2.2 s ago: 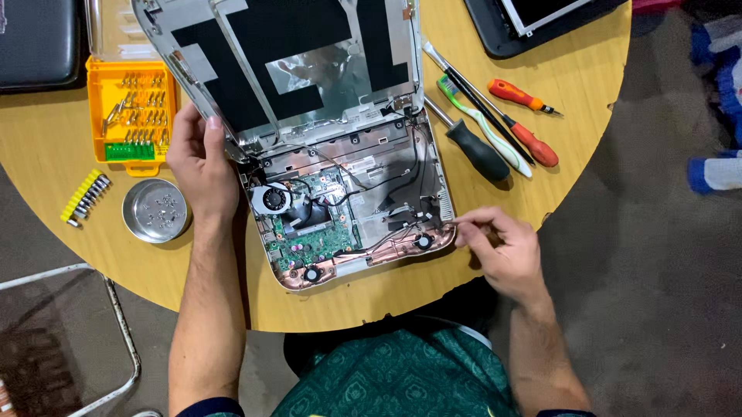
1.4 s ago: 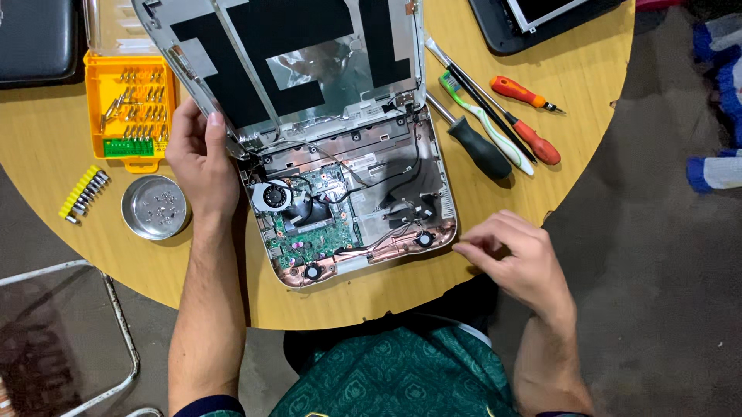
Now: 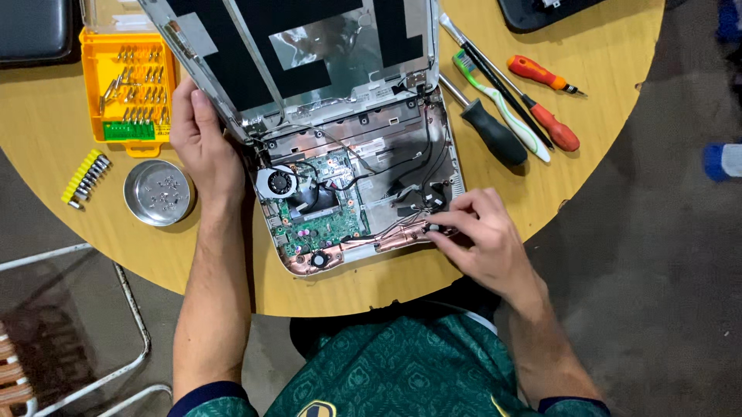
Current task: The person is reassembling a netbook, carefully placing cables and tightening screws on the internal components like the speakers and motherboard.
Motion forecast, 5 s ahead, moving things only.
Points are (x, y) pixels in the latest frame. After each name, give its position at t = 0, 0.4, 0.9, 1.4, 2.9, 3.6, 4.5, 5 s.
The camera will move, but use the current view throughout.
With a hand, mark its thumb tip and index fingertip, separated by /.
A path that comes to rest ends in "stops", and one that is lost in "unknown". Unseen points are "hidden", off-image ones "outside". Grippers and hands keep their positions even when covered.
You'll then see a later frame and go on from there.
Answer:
long red-handled screwdriver: (544, 117) (544, 117) (544, 117) (548, 121) (595, 258) (585, 250) (582, 263) (585, 268)
left hand: (191, 93)/(201, 64) (196, 95)/(201, 68) (351, 183)/(337, 152) (412, 239)/(415, 199) (404, 203)/(410, 188) stops
right hand: (431, 231)/(432, 217) (457, 217)/(460, 205) (492, 160)/(521, 140) (546, 135)/(561, 122) (609, 259)/(641, 230) (573, 257)/(600, 221) (559, 264)/(592, 231) (559, 265)/(593, 232)

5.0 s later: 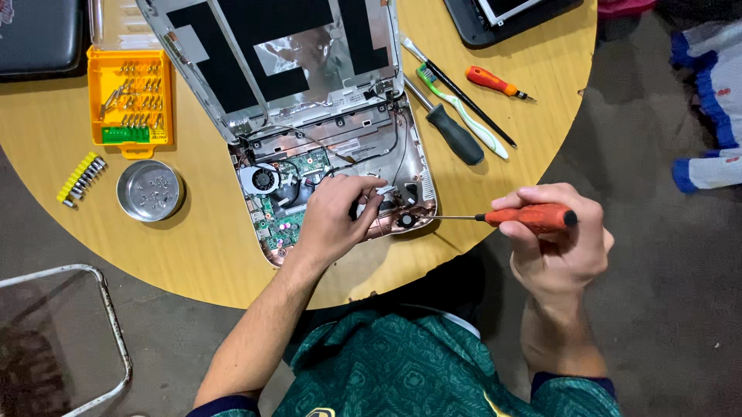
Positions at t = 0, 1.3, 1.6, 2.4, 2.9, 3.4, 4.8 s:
long red-handled screwdriver: (517, 217) (486, 222) (482, 222) (455, 213) (472, 213) (468, 233) (480, 210)
left hand: (379, 198)/(383, 183) (414, 210)/(417, 189) (438, 225)/(450, 219) (440, 221)/(416, 212) (434, 226)/(429, 223) (429, 226)/(417, 212) (414, 228)/(428, 200)
right hand: (502, 224)/(531, 196) (466, 228)/(488, 180) (460, 239)/(489, 209) (443, 217)/(449, 197) (443, 217)/(441, 203) (415, 235)/(420, 209) (432, 215)/(432, 212)

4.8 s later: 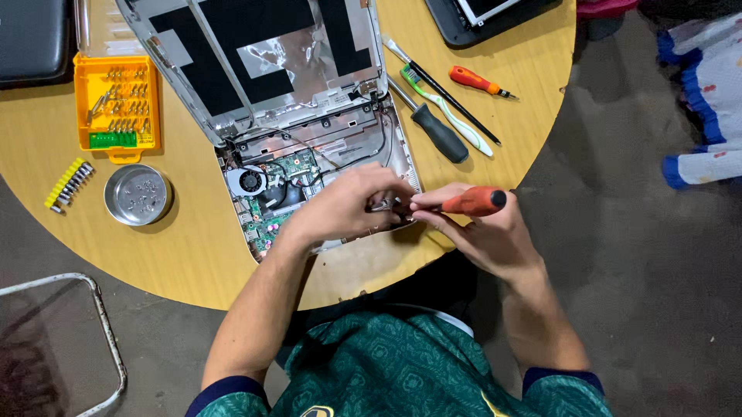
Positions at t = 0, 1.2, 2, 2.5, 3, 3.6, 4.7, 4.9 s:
long red-handled screwdriver: (464, 204) (547, 192) (536, 148) (564, 147) (566, 151) (563, 156) (485, 196) (453, 215)
left hand: (402, 224)/(415, 196) (406, 220)/(402, 212) (488, 113)/(479, 108) (513, 99)/(504, 96) (500, 104)/(498, 98) (389, 138)/(396, 132) (363, 197)/(369, 196) (368, 200)/(370, 196)
right hand: (418, 210)/(417, 207) (449, 206)/(457, 191) (513, 182)/(513, 178) (535, 179)/(537, 174) (536, 181)/(537, 178) (525, 189)/(492, 209) (428, 198)/(419, 208) (407, 214)/(406, 218)

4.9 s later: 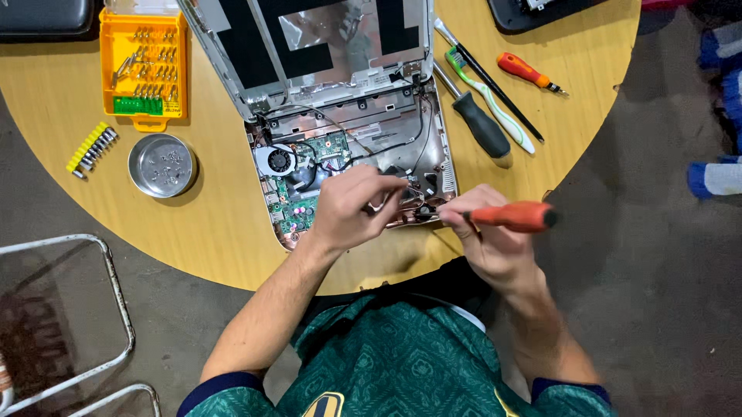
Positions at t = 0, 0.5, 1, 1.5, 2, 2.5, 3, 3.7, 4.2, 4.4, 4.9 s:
long red-handled screwdriver: (496, 215) (462, 229) (454, 224) (456, 209) (465, 188) (486, 192) (560, 175) (646, 150) (555, 254) (556, 239) (550, 223)
left hand: (402, 191)/(406, 187) (421, 221)/(431, 219) (426, 217)/(411, 218) (430, 221)/(418, 220) (444, 235)/(435, 209) (432, 235)/(424, 199) (423, 238)/(419, 215) (450, 217)/(451, 214) (524, 233)/(522, 224) (533, 232)/(529, 224) (530, 217)/(524, 213)
right hand: (446, 210)/(443, 214) (428, 220)/(431, 228) (427, 223)/(428, 230) (431, 220)/(430, 195) (435, 213)/(432, 198) (436, 209)/(432, 197) (466, 198)/(471, 174) (568, 185)/(550, 175) (531, 236)/(531, 224) (539, 228)/(537, 217) (544, 209)/(538, 202)

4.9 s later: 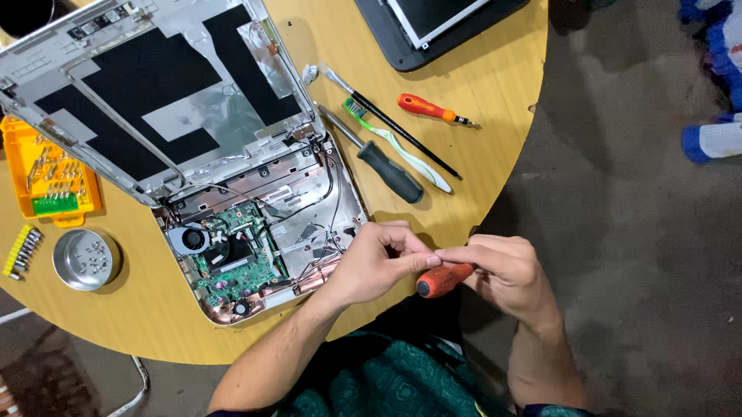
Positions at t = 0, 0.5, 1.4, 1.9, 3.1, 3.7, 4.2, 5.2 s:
long red-handled screwdriver: (449, 278) (442, 260) (429, 231) (486, 87) (570, 209) (316, 310) (289, 307) (237, 320)
left hand: (439, 266)/(434, 262) (431, 248)/(427, 249) (412, 236)/(407, 245) (423, 248)/(424, 242) (425, 292)/(425, 265) (244, 337)/(240, 332) (225, 309)/(210, 299) (202, 332)/(201, 312)
right hand: (442, 264)/(435, 257) (429, 259)/(428, 244) (420, 237)/(430, 240) (484, 125)/(485, 121) (522, 236)/(484, 243) (264, 325)/(261, 322) (238, 313)/(240, 310) (204, 326)/(211, 331)

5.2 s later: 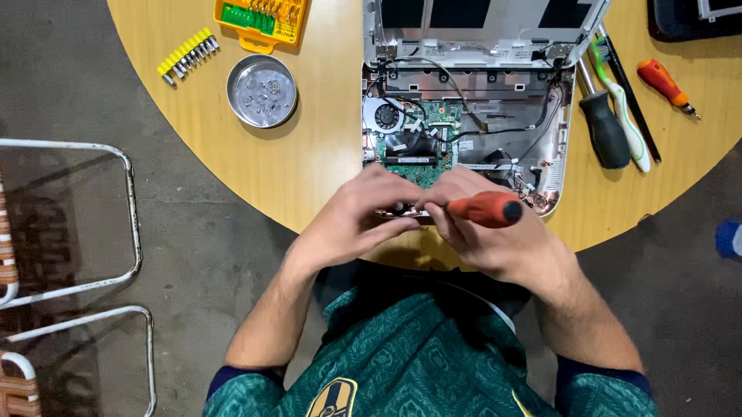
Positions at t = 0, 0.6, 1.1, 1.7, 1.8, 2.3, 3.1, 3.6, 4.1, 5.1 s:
long red-handled screwdriver: (473, 208) (427, 202) (427, 191) (459, 197) (462, 219) (455, 217) (449, 207) (461, 221) (481, 218) (450, 222)
left hand: (417, 210)/(429, 188) (422, 207)/(407, 212) (428, 206)/(409, 213) (427, 201)/(405, 209) (426, 203)/(426, 190) (412, 199)/(396, 212) (418, 204)/(414, 196) (431, 221)/(430, 216) (439, 209)/(435, 194) (435, 210)/(400, 212)
right hand: (427, 204)/(430, 211) (419, 210)/(426, 211) (420, 209)/(428, 207) (442, 219)/(424, 176) (450, 240)/(423, 212) (464, 241)/(445, 242) (434, 239)/(424, 180) (460, 238)/(415, 230) (437, 246)/(450, 191) (435, 233)/(434, 209)

